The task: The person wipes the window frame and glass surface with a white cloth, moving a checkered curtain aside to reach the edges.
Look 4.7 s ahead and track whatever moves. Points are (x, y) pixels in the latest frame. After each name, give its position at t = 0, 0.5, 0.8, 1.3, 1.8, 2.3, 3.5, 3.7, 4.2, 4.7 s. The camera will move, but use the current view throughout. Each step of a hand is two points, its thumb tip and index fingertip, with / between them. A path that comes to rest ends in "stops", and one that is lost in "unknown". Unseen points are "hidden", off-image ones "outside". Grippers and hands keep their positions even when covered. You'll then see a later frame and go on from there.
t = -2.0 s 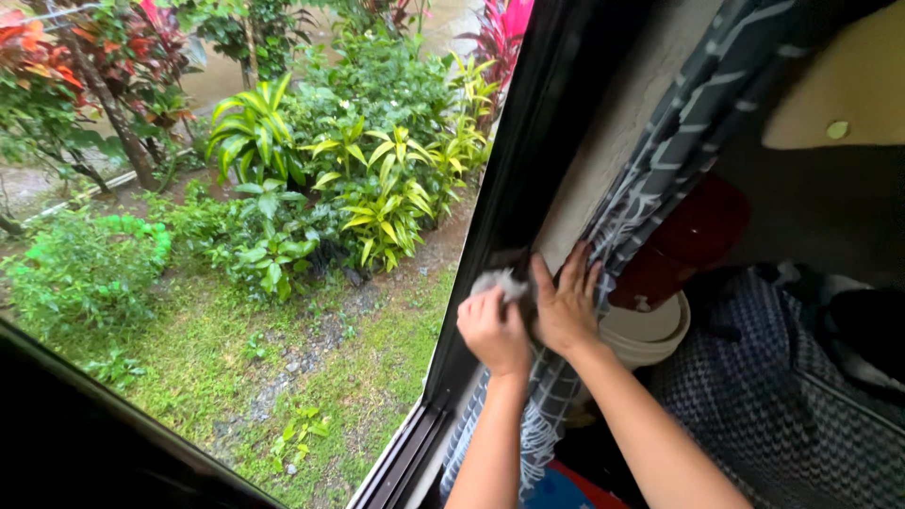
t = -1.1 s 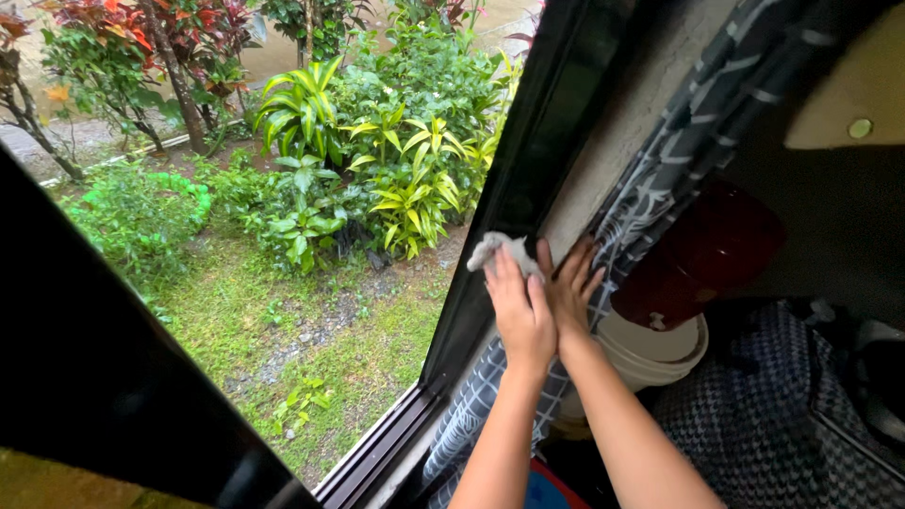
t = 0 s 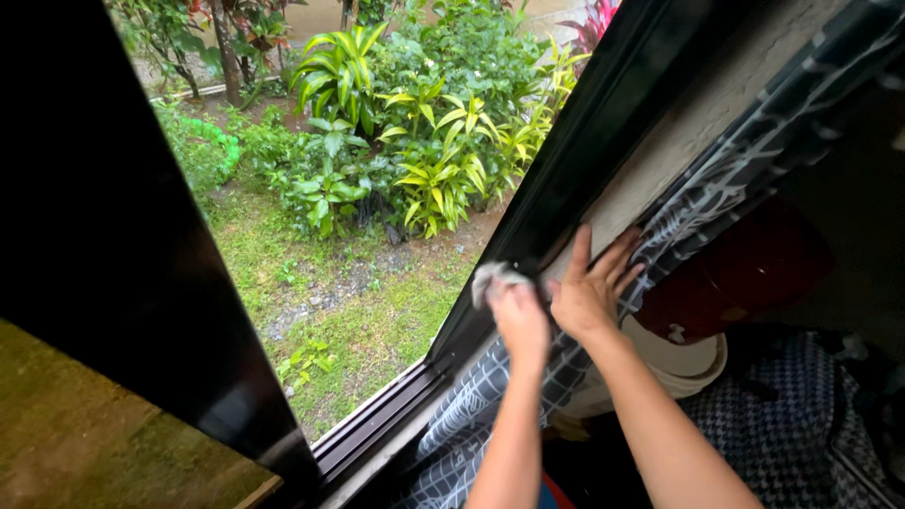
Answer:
white cloth: (496, 279) (496, 257) (511, 239) (507, 251) (545, 211) (513, 258) outside outside outside outside
checkered curtain: (658, 254) (665, 244) (669, 248) (668, 242) (671, 239) (676, 243) outside outside outside outside
left hand: (522, 281)/(512, 270) (532, 266)/(498, 251) (547, 240)/(519, 223) (529, 276)/(514, 247) (569, 245)/(556, 214) (540, 272)/(526, 254) (699, 6)/outside outside outside outside
right hand: (550, 283)/(593, 228) (556, 278)/(599, 229) (554, 282)/(603, 233) (551, 283)/(595, 229) (545, 279)/(592, 229) (550, 272)/(589, 225) (728, 83)/(742, 42) (719, 87)/(733, 54) outside outside

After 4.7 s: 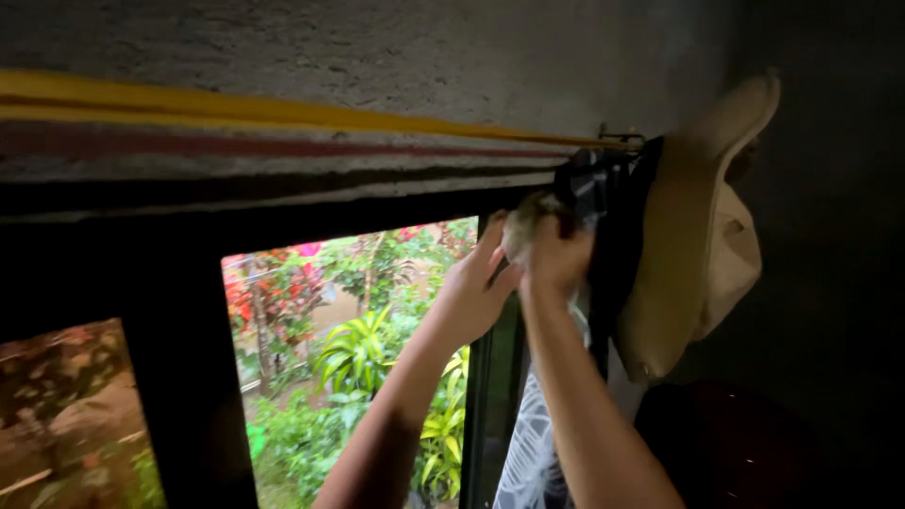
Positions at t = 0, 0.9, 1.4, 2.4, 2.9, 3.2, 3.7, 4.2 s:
white cloth: (525, 229) (405, 226) (417, 214) (455, 218) (240, 257) (139, 268) outside (277, 275)
left hand: (511, 268)/(503, 213) (305, 249)/(322, 231) (226, 241)/(249, 229) (174, 307)/(220, 262) outside outside outside outside
right hand: (549, 217)/(548, 209) (387, 240)/(395, 229) (381, 233)/(405, 207) (433, 231)/(437, 206) (235, 295)/(197, 256) (130, 312)/(106, 286) outside (304, 253)/(314, 250)

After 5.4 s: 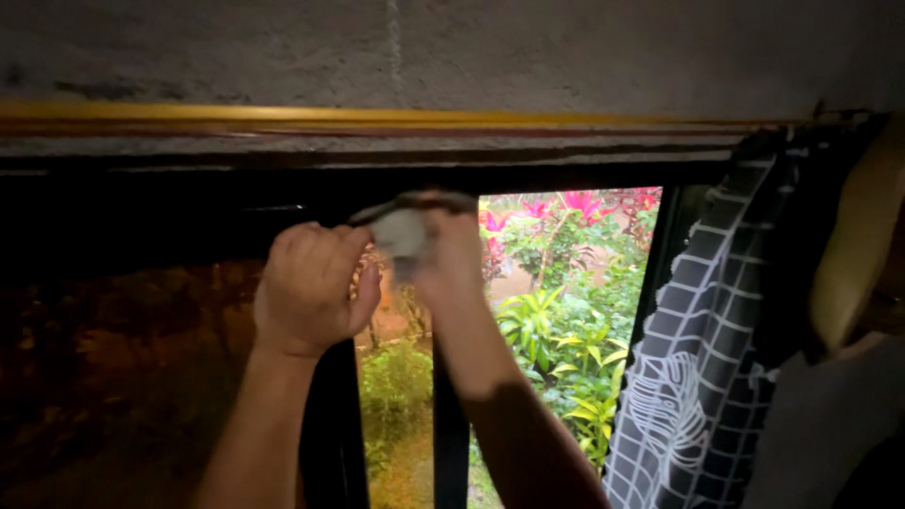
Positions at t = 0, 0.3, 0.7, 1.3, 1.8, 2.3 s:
white cloth: (410, 228) (527, 213) (498, 190) (649, 209) (647, 200) (647, 201)
left hand: (373, 268)/(368, 233) (382, 254)/(379, 218) (495, 241)/(518, 209) (497, 211)/(515, 184) (498, 215)/(513, 186) (503, 216)/(519, 183)
right hand: (428, 209)/(425, 196) (552, 188)/(552, 179) (501, 194)/(500, 184) (673, 186)/(664, 184) (681, 181)/(672, 163) (678, 173)/(661, 165)

